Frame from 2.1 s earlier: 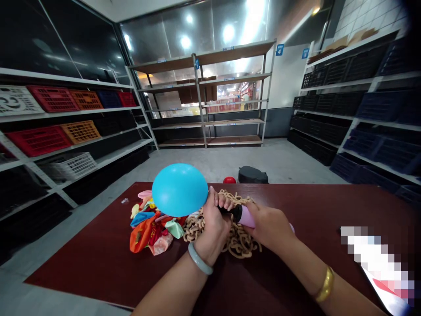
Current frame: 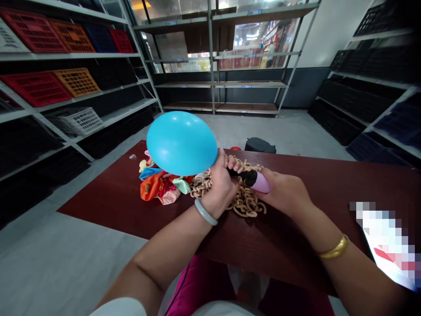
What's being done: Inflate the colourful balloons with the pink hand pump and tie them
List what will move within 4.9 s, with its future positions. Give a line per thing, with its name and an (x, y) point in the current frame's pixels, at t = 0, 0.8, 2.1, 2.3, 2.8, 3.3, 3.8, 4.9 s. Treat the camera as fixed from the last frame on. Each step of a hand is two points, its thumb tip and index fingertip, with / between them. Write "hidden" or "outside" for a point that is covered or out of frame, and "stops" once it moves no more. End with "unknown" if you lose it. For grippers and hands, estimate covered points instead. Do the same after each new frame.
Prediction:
bright blue balloon: (182, 143) (131, 134) (132, 136) (166, 139) (167, 131) (130, 137) (176, 143) (174, 141)
pink hand pump: (264, 183) (271, 177) (272, 177) (269, 180) (262, 181) (271, 177) (262, 182) (263, 182)
left hand: (224, 146)/(225, 164) (185, 131)/(187, 149) (190, 132)/(188, 150) (213, 141)/(213, 158) (218, 139)/(215, 158) (191, 133)/(191, 150) (228, 147)/(229, 165) (229, 146)/(232, 165)

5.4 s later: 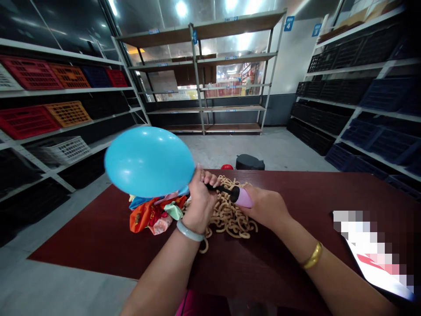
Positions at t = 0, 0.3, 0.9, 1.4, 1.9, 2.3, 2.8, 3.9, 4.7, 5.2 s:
bright blue balloon: (149, 162) (113, 166) (166, 171) (123, 168) (144, 174) (162, 171) (104, 170) (156, 161) (228, 148) (256, 146)
pink hand pump: (247, 198) (254, 195) (249, 201) (253, 195) (250, 198) (248, 201) (254, 194) (248, 203) (286, 203) (286, 203)
left hand: (201, 163)/(202, 179) (176, 159)/(176, 174) (213, 172)/(218, 186) (179, 160)/(181, 175) (201, 167)/(205, 182) (212, 170)/(218, 185) (174, 158)/(176, 174) (208, 167)/(210, 180) (237, 181)/(232, 196) unknown
right hand: (240, 203)/(244, 188) (246, 201)/(250, 188) (243, 205)/(245, 191) (244, 201)/(250, 189) (244, 204)/(246, 189) (242, 205)/(244, 192) (246, 200)/(252, 187) (237, 205)/(233, 188) (248, 195)/(247, 180) unknown

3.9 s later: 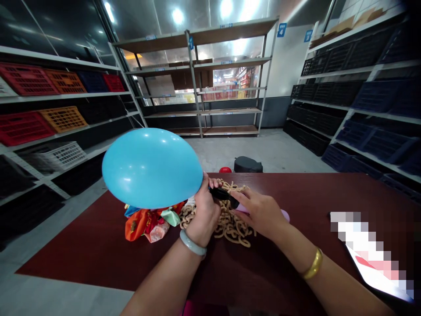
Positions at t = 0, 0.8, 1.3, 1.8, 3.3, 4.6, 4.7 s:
bright blue balloon: (153, 168) (225, 153) (252, 150) (293, 147) (174, 147) (207, 139) (207, 141)
pink hand pump: (246, 207) (285, 207) stops
left hand: (205, 171)/(207, 185) (234, 186)/(230, 200) unknown
right hand: (236, 210)/(231, 192) (246, 199)/(244, 184) unknown

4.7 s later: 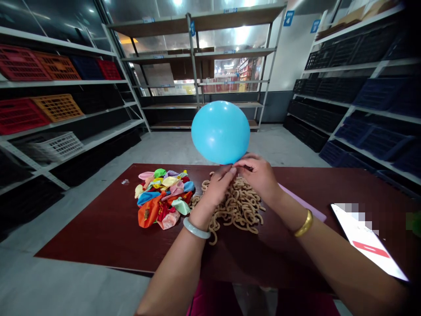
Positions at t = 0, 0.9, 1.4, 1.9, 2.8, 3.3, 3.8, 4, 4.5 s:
bright blue balloon: (220, 133) (245, 140) (230, 142) (249, 129) (246, 149) (245, 150) (247, 143) (243, 143) (247, 141)
tan balloon tie: (234, 169) (210, 159) (223, 165) (226, 169) (241, 177) (246, 174) (245, 174) (247, 177) (244, 179)
left hand: (237, 171)/(240, 174) (233, 170)/(232, 176) (231, 167)/(228, 173) (228, 169)/(224, 174) (241, 173)/(242, 183) (246, 175)/(248, 185) stops
right hand: (237, 167)/(233, 168) (210, 154)/(212, 164) (232, 171)/(232, 179) (230, 170)/(230, 172) (247, 175)/(244, 174) (252, 172)/(251, 173) (255, 172)/(252, 171) (255, 172)/(252, 170) (252, 178)/(247, 177)

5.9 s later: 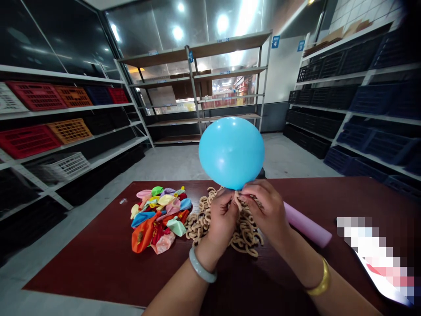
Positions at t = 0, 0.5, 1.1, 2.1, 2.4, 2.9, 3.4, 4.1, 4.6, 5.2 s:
bright blue balloon: (232, 153) (231, 156) (231, 158) (230, 151) (230, 168) (227, 158) (227, 156) (201, 150) hidden hidden
pale blue uninflated balloon: (185, 205) (185, 205) (185, 205) (185, 205) (185, 205) (185, 205) (185, 205) (185, 205) (195, 188) (227, 184)
tan balloon tie: (237, 199) (237, 201) (233, 194) (246, 199) (259, 208) (245, 190) (225, 180) (199, 167) hidden hidden
left hand: (240, 197)/(246, 201) (238, 197)/(241, 200) (233, 193)/(237, 192) (247, 198)/(249, 200) (255, 201)/(254, 202) (240, 193)/(241, 201) (237, 190)/(237, 198) (217, 188)/(221, 185) (220, 193)/(227, 189) (227, 184)/(228, 185)
right hand: (245, 196)/(241, 194) (243, 195)/(246, 197) (241, 191)/(238, 192) (247, 185)/(243, 185) unknown

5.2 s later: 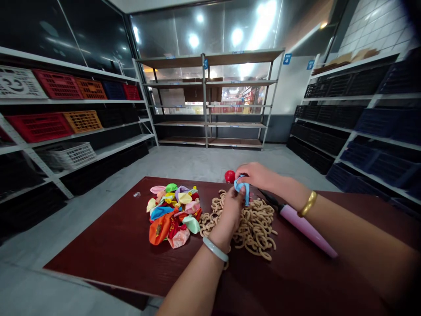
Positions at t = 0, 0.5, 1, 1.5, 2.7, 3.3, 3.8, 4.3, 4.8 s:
pink hand pump: (297, 221) (297, 221) (298, 219) (262, 208) (273, 209) stops
pale blue uninflated balloon: (243, 187) (263, 194) (233, 186) (208, 185) (224, 184) (224, 185) (219, 183) (224, 189) (221, 188)
left hand: (248, 186)/(246, 188) (274, 209)/(276, 214) (236, 184)/(240, 182) (215, 178)/(219, 177) (236, 182)/(239, 182) (243, 185)/(246, 186) (236, 182)/(238, 182) (248, 187)/(250, 189) (241, 183)/(248, 183)
right hand: (239, 182)/(238, 183) (261, 182)/(258, 186) (291, 220)/(292, 203) (254, 211)/(256, 196) (265, 211)/(267, 197) (265, 213)/(264, 197) stops

